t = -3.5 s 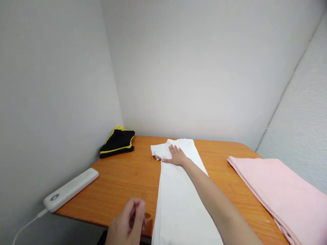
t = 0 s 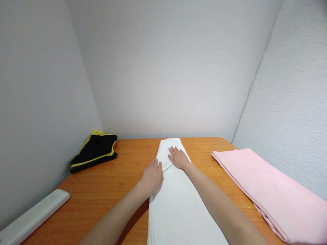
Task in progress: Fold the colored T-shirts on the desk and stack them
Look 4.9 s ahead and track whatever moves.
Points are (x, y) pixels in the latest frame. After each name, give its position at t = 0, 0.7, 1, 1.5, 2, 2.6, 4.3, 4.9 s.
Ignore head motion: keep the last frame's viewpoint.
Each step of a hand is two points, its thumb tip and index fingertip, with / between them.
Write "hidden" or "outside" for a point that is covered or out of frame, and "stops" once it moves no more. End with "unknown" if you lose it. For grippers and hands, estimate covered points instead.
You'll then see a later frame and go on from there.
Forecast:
white T-shirt: (175, 182) (175, 184) (175, 184) (177, 185) (177, 187) (178, 193) outside (175, 180)
left hand: (162, 173)/(161, 163) (156, 167)/(156, 166) (156, 169)/(157, 168) (170, 182)/(161, 166) (167, 185)/(163, 172) (169, 191)/(166, 176) outside (157, 148)/(156, 151)
right hand: (169, 156)/(170, 149) (167, 157)/(163, 150) (167, 158)/(164, 151) (166, 157)/(164, 151) (179, 183)/(178, 167) (183, 196)/(180, 176) outside (192, 148)/(192, 156)

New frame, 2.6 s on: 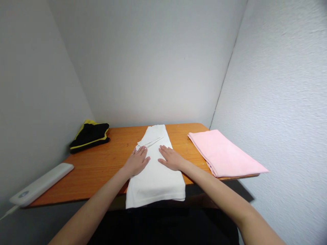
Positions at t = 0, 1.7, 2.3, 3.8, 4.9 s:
white T-shirt: (156, 160) (157, 169) (156, 153) (158, 154) (154, 153)
left hand: (149, 158)/(148, 150) (120, 177)/(124, 178) (142, 131)/(141, 134) (159, 145)/(158, 139) (140, 137)/(144, 135)
right hand: (159, 161)/(159, 150) (197, 188)/(194, 193) (169, 130)/(170, 136) (169, 136)/(171, 139) (156, 157)/(162, 147)

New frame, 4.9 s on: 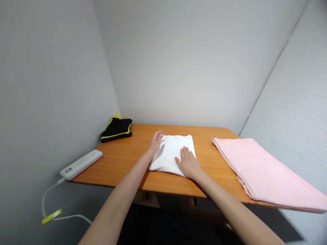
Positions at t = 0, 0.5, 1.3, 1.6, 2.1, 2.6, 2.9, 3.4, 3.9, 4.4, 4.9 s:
white T-shirt: (174, 154) (173, 153) (175, 154) (177, 156) (179, 167) (179, 165) (190, 165) (265, 156) (275, 171) (265, 169) (263, 167)
left hand: (161, 136)/(165, 134) (150, 168)/(149, 172) (151, 168)/(150, 171) (147, 169)/(148, 172) unknown
right hand: (176, 159)/(183, 149) (176, 159)/(182, 150) (203, 176)/(203, 180) (211, 178)/(208, 182) (210, 182)/(218, 188) (207, 182)/(211, 181) (232, 180)/(229, 182) outside (318, 192)/(326, 194) (307, 182)/(316, 183) (302, 177)/(296, 168)

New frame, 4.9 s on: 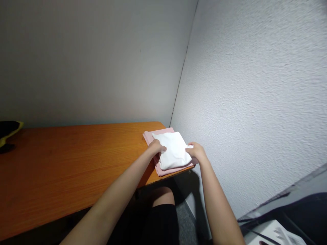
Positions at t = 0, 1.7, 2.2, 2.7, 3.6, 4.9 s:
black T-shirt with heart print: (7, 129) (7, 129) outside (34, 176) (19, 194) (88, 168)
left hand: (166, 150)/(160, 147) (35, 144)/(21, 132) outside (21, 177)/(44, 172) (45, 191)/(45, 189) (72, 160)/(74, 151)

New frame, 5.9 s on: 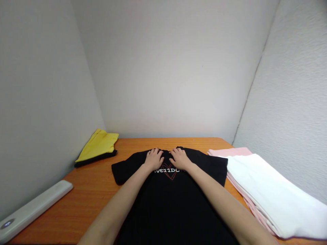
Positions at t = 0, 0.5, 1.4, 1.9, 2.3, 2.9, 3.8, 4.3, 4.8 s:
black T-shirt with heart print: (170, 191) (172, 187) (171, 187) (173, 187) (170, 185) (176, 188) (157, 193) (154, 195) (155, 196)
left hand: (164, 157)/(163, 153) (164, 157)/(163, 150) (153, 173)/(148, 163) (182, 194)/(182, 179) (231, 221)/(230, 228) (224, 231)/(226, 217) (125, 234)/(130, 234) (126, 237)/(131, 236) (129, 240)/(134, 238)
right hand: (171, 159)/(170, 154) (170, 159)/(169, 151) (180, 181)/(184, 166) (192, 156)/(194, 150) (198, 150)/(200, 153) (199, 139)/(203, 141) (143, 147)/(145, 146) (144, 151)/(146, 150) (131, 153)/(133, 152)

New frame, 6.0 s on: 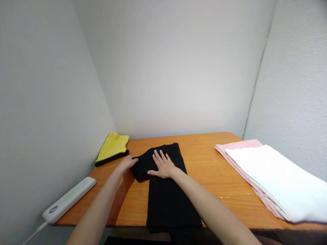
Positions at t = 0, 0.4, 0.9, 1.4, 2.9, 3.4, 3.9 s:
black T-shirt with heart print: (168, 182) (169, 183) (169, 178) (170, 182) (172, 180) (171, 179) (210, 170)
left hand: (139, 159)/(138, 162) (148, 148)/(147, 151) (158, 153)/(160, 156) (164, 170)/(165, 161) (161, 177)/(156, 175) unknown
right hand: (149, 172)/(154, 155) (146, 178)/(155, 160) (148, 231)/(153, 194) outside/(161, 205) (183, 169)/(187, 166) (181, 168)/(194, 166) (221, 153)/(229, 152)

